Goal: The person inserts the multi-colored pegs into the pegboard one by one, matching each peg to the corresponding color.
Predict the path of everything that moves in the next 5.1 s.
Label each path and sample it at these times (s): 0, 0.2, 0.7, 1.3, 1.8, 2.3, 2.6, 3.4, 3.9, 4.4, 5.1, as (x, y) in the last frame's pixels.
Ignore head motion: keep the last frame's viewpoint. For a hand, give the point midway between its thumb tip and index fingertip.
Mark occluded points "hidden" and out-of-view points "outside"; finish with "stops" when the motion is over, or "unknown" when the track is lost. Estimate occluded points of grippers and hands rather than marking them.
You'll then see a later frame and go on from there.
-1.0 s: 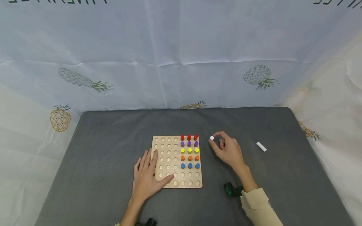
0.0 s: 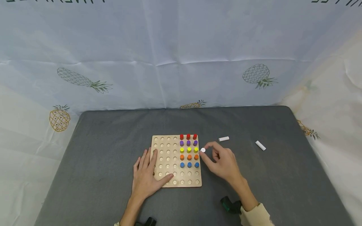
white cylindrical peg: (203, 150) (199, 153) (186, 166) (181, 173) stops
right hand: (203, 154) (199, 158) (185, 172) (180, 178) (181, 177) (181, 177) (181, 178) (182, 175) (192, 165) (205, 153) (216, 145)

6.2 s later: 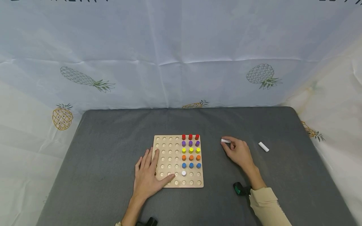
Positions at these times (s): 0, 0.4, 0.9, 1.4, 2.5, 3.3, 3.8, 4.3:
white cylindrical peg: (226, 141) (226, 142) (226, 144) (223, 146) (211, 160) (204, 168) (199, 172) (193, 174)
right hand: (223, 142) (223, 143) (222, 144) (222, 148) (210, 164) (203, 173) (197, 177) (192, 179)

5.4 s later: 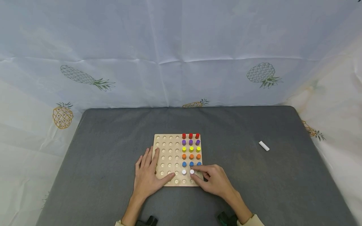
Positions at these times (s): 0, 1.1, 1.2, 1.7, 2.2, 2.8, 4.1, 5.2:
white cylindrical peg: (264, 146) (264, 146) (264, 146) (264, 146) (264, 146) (263, 145) (261, 142) (243, 143)
right hand: (190, 175) (209, 165) (211, 164) (224, 156) (237, 150) (258, 144) (262, 143) (243, 146)

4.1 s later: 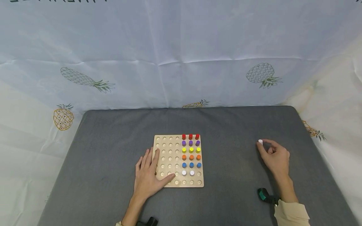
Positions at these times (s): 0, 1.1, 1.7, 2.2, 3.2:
white cylindrical peg: (261, 142) (242, 144) (228, 150) (214, 159) hidden
right hand: (262, 144) (242, 147) (228, 153) (214, 163) unknown

